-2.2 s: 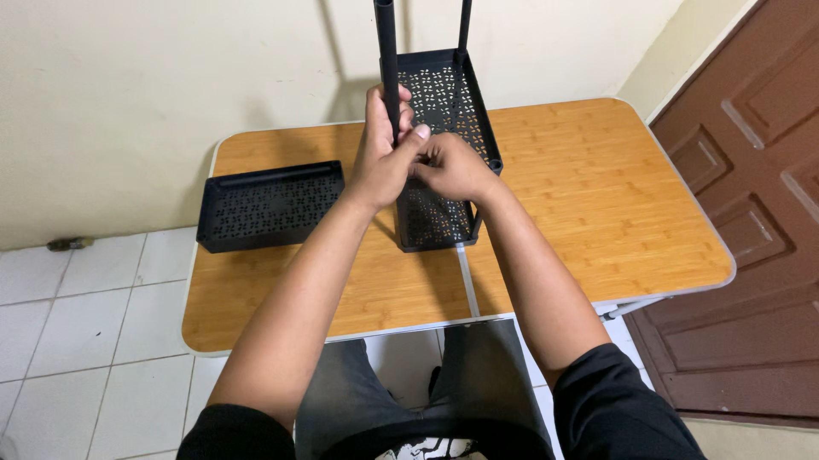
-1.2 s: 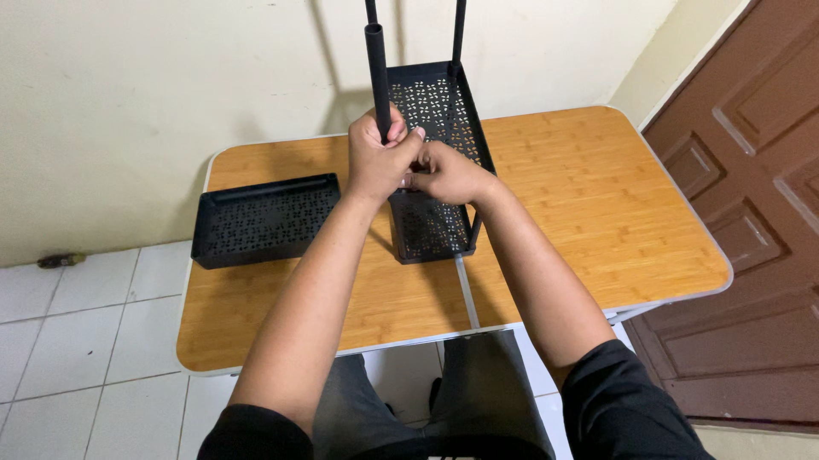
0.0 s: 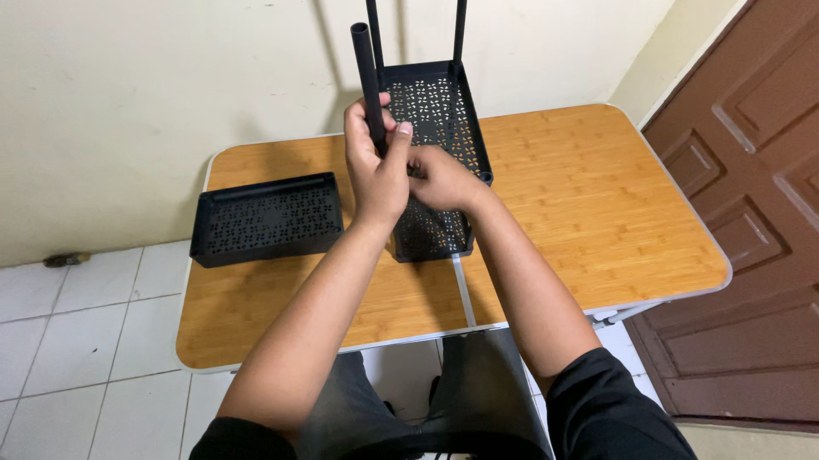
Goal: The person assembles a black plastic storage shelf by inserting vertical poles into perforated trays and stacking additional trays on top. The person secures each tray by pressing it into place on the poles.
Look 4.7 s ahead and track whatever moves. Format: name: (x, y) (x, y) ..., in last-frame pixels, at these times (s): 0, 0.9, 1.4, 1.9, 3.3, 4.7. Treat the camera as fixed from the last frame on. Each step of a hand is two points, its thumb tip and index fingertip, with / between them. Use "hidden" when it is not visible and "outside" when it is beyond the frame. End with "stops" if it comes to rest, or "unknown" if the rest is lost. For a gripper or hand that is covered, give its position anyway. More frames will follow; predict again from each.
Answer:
left hand: (408, 126)/(386, 103) (410, 123)/(383, 135) (409, 126)/(381, 131) (412, 127)/(390, 95) (409, 131)/(382, 135) (408, 120)/(392, 131)
right hand: (401, 182)/(386, 167) (387, 191)/(384, 163) (390, 184)/(383, 172) (404, 177)/(388, 159) (390, 189)/(386, 172) (405, 179)/(399, 178)

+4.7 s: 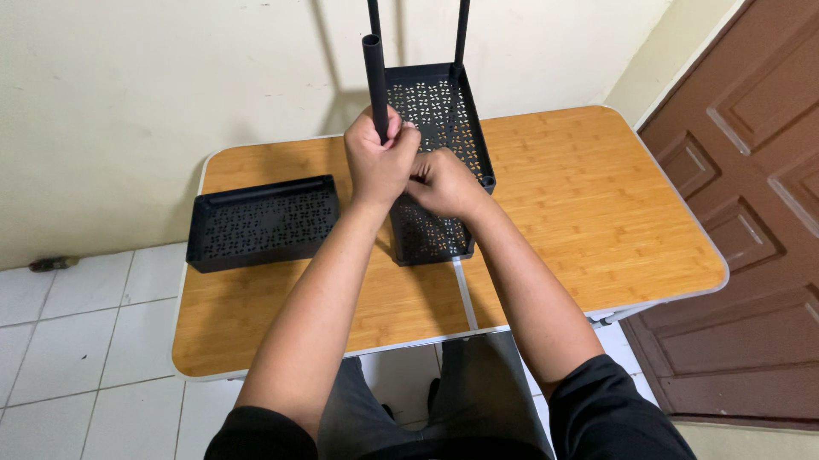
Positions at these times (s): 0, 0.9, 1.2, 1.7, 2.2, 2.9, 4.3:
left hand: (409, 125)/(393, 136) (413, 125)/(390, 135) (415, 153)/(389, 108) (413, 122)/(393, 147) (413, 143)/(388, 153) (416, 126)/(396, 131) (422, 129)/(401, 125)

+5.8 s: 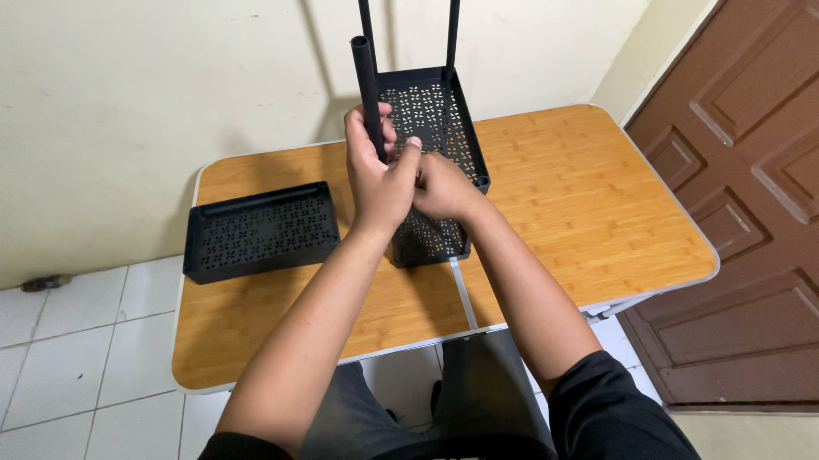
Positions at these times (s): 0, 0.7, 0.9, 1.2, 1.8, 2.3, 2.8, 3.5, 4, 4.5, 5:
left hand: (415, 143)/(387, 116) (405, 131)/(389, 139) (402, 132)/(385, 142) (405, 131)/(381, 139) (415, 146)/(391, 123) (404, 133)/(388, 145) (405, 133)/(380, 154) (409, 126)/(388, 136) (406, 120)/(383, 147) (405, 128)/(381, 139) (414, 135)/(390, 125)
right hand: (405, 190)/(402, 183) (399, 194)/(402, 193) (390, 197)/(390, 191) (386, 197)/(388, 186) (399, 189)/(406, 183) (399, 189)/(405, 189) (384, 202)/(386, 189) (402, 194)/(403, 189) (392, 190)/(396, 185) (382, 191)/(396, 176) (403, 185)/(405, 185)

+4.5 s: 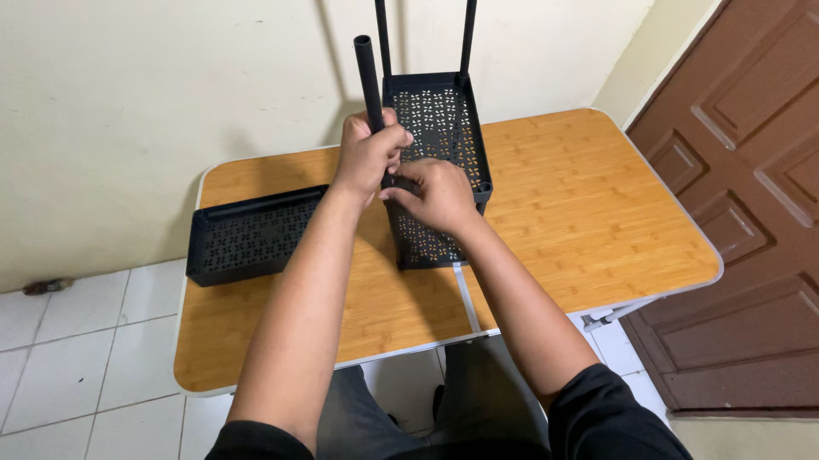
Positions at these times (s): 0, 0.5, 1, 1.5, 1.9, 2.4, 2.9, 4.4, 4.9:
black two-tier shelf frame: (434, 153) (434, 153) (434, 153) (434, 153) (434, 153) (425, 166) (426, 158) (424, 178) (424, 178)
black plastic pole: (376, 120) (374, 124) (376, 124) (376, 122) (373, 129) (353, 137) stops
left hand: (407, 133)/(384, 144) (416, 140)/(392, 130) (405, 130)/(387, 146) (402, 140)/(382, 142) (406, 134)/(382, 142) (395, 195)/(373, 190) (391, 184)/(375, 178) (250, 280)/(221, 249) (221, 269)/(203, 250)
right hand: (384, 196)/(399, 181) (405, 190)/(408, 189) (389, 196)/(394, 186) (380, 199)/(395, 183) (402, 211)/(416, 193) (431, 212)/(447, 181) (427, 203)/(444, 176) (355, 279)/(363, 246) (316, 270)/(318, 241)

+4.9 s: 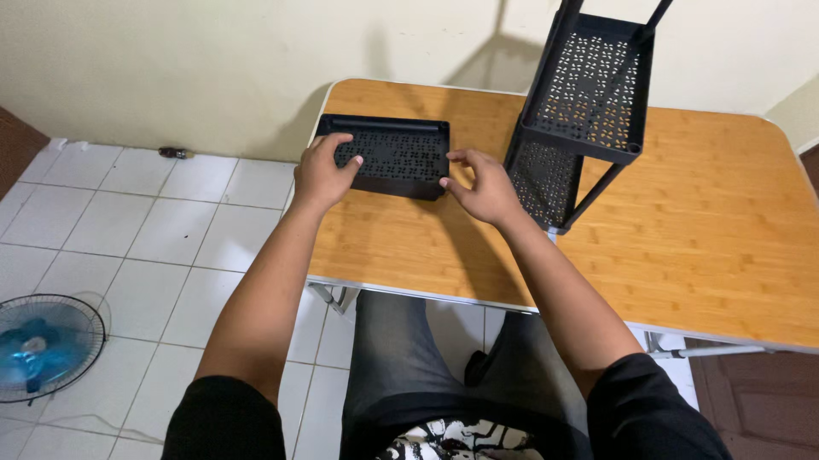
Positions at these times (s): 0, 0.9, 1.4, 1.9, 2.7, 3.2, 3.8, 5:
black two-tier shelf frame: (576, 118) (576, 118) (576, 118) (576, 118) (576, 118) (576, 122) (577, 117) (631, 142)
black plastic pole: (385, 125) (385, 125) (383, 140) (383, 141) (453, 105) (546, 94) (529, 88) (541, 67)
left hand: (359, 159)/(348, 138) (355, 146)/(353, 122) (354, 142)/(351, 132) (344, 128)/(344, 127) (476, 121)/(469, 105) (581, 115)/(576, 83) (562, 94)/(553, 64) (574, 88)/(571, 54)
right hand: (444, 182)/(452, 157) (417, 156)/(415, 129) (418, 154)/(418, 126) (418, 146)/(421, 135) (499, 170)/(509, 169) (622, 167)/(647, 124) (591, 179)/(600, 156) (537, 170)/(580, 141)

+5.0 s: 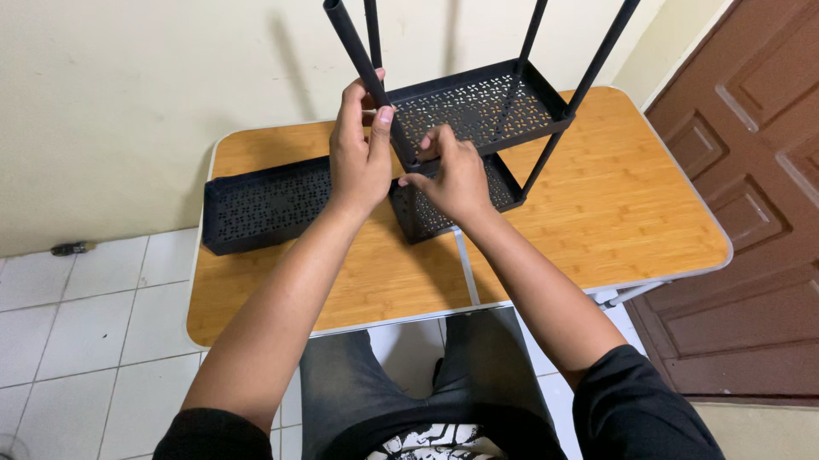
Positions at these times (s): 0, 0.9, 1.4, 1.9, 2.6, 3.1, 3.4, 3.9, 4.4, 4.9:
left hand: (390, 106)/(380, 75) (393, 102)/(398, 88) (387, 74)/(379, 76) (401, 69)/(378, 84) (402, 93)/(370, 96) (407, 74)/(378, 91) (403, 75)/(381, 55) (399, 70)/(382, 79) (395, 73)/(368, 88) (399, 78)/(370, 89)
right hand: (402, 182)/(428, 147) (394, 160)/(394, 139) (387, 165)/(385, 156) (385, 165)/(379, 160) (384, 166)/(372, 161) (387, 162)/(378, 156) (396, 156)/(393, 156) (390, 158)/(388, 154) (379, 155)/(383, 150) (378, 155)/(371, 144)

